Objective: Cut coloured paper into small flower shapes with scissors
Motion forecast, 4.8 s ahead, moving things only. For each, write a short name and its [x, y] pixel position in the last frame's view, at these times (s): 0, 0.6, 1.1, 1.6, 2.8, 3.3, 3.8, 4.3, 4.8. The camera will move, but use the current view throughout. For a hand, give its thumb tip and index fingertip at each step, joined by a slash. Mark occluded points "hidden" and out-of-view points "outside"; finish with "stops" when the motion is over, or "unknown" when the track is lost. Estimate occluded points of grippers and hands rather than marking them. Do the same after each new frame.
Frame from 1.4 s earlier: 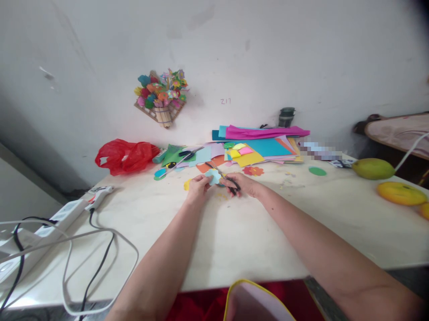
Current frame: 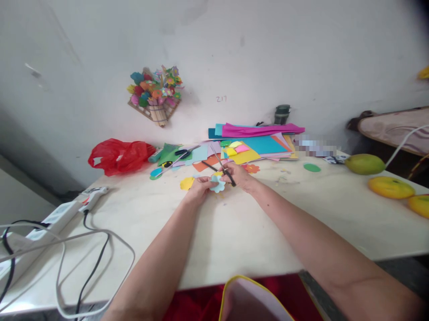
black-handled scissors: [225, 172] [225, 170] [224, 175] [224, 178] stops
light blue paper flower: [217, 185] [213, 179] [207, 175] stops
left hand: [219, 184]/[214, 185] [215, 180]/[213, 179] [208, 174]/[205, 177] [208, 175]/[204, 176] [208, 176]/[206, 175] stops
right hand: [221, 180]/[220, 172] [217, 176]/[221, 169] [218, 177]/[224, 181] [218, 184]/[224, 187] [218, 186]/[223, 186] [219, 188]/[225, 187] stops

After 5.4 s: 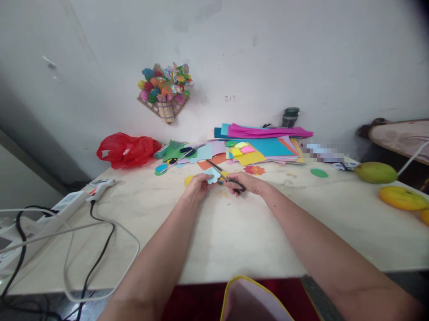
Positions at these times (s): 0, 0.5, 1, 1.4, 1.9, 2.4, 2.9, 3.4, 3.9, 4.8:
black-handled scissors: [228, 180] [227, 179] [228, 178] [228, 178] [228, 178] [227, 178] [225, 177] [225, 177] [224, 176] [234, 168]
right hand: [223, 185]/[228, 187] [222, 187]/[226, 185] [224, 185]/[227, 185] [222, 180]/[225, 184] [221, 180]/[225, 184] [220, 182]/[224, 184] [217, 181]/[221, 184] [216, 181]/[220, 183] [214, 183]/[221, 182] [225, 172]/[229, 171]

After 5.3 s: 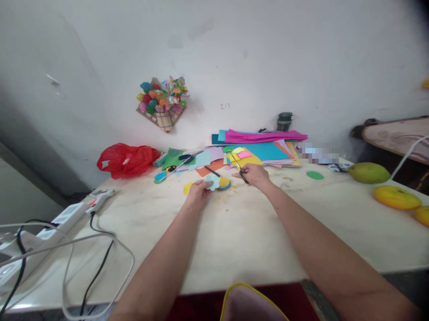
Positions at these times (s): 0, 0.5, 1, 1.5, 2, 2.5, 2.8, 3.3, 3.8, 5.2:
black-handled scissors: [240, 169] [241, 171] [237, 170] [235, 175] [236, 180] [233, 186] stops
light blue paper flower: [212, 182] [214, 181] [218, 186] [221, 188] [220, 188] [219, 185] [221, 187] [222, 188] [223, 184] [258, 182]
yellow paper flower: hidden hidden hidden hidden hidden [225, 186] [224, 192] [226, 192] [227, 192] [217, 181]
left hand: [213, 182]/[211, 181] [215, 182]/[212, 182] [220, 185]/[218, 187] [222, 186]/[219, 191] [222, 183]/[219, 189] [219, 181]/[220, 187] [223, 183]/[221, 191] [227, 192]/[224, 191] [226, 191]/[223, 191] [218, 182]/[215, 183]
right hand: [234, 174]/[241, 174] [239, 176]/[244, 172] [227, 176]/[232, 170] [224, 181]/[228, 175] [236, 185]/[238, 182] [238, 188]/[237, 186] [228, 172]/[227, 177] [224, 182]/[225, 185] [223, 176]/[228, 183] [255, 166]/[253, 165]

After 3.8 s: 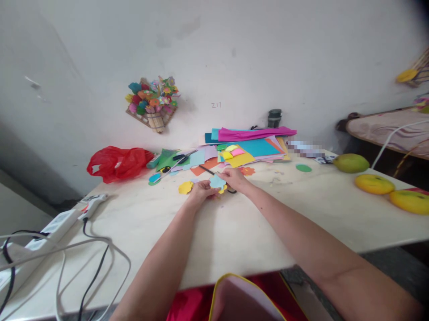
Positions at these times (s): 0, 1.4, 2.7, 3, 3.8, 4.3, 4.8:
black-handled scissors: [230, 188] [230, 188] [230, 188] [230, 188] [230, 188] [226, 180] [229, 173]
light blue paper flower: [217, 182] [252, 178] stops
yellow paper flower: [222, 189] [212, 179] stops
orange paper flower: [247, 171] [242, 170] [244, 170] [244, 171] [238, 171] hidden hidden
left hand: [221, 189]/[218, 188] [213, 180]/[210, 181] [211, 180]/[207, 182] stops
right hand: [217, 174]/[222, 180] [247, 163]/[246, 162] [252, 168]/[247, 168] [255, 170]/[249, 169] [242, 174]/[236, 172] [232, 185]/[229, 181] [226, 174]/[227, 174]

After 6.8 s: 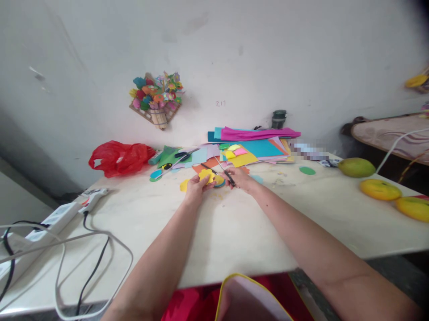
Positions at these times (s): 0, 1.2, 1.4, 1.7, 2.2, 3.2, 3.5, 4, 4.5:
black-handled scissors: [226, 173] [221, 180] stops
right hand: [219, 176]/[223, 177] [218, 184]/[224, 188] stops

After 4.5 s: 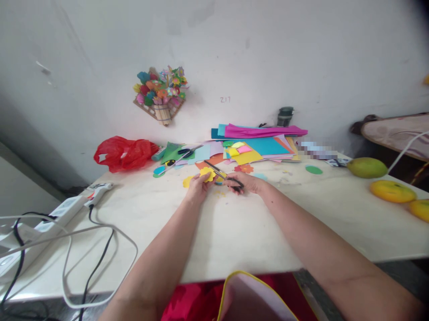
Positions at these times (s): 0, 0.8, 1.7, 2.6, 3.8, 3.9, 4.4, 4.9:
black-handled scissors: [226, 178] [227, 177] [232, 170] [228, 174] [227, 177] stops
yellow paper flower: [208, 174] [211, 173] [220, 181] [210, 172] [211, 175] stops
left hand: [210, 174]/[210, 172] [214, 175]/[213, 173] [225, 181]/[222, 184] [215, 174]/[213, 172] stops
right hand: [223, 184]/[227, 186] [222, 180]/[226, 184] [226, 177]/[227, 168] [222, 180]/[225, 180] [222, 183]/[227, 186] stops

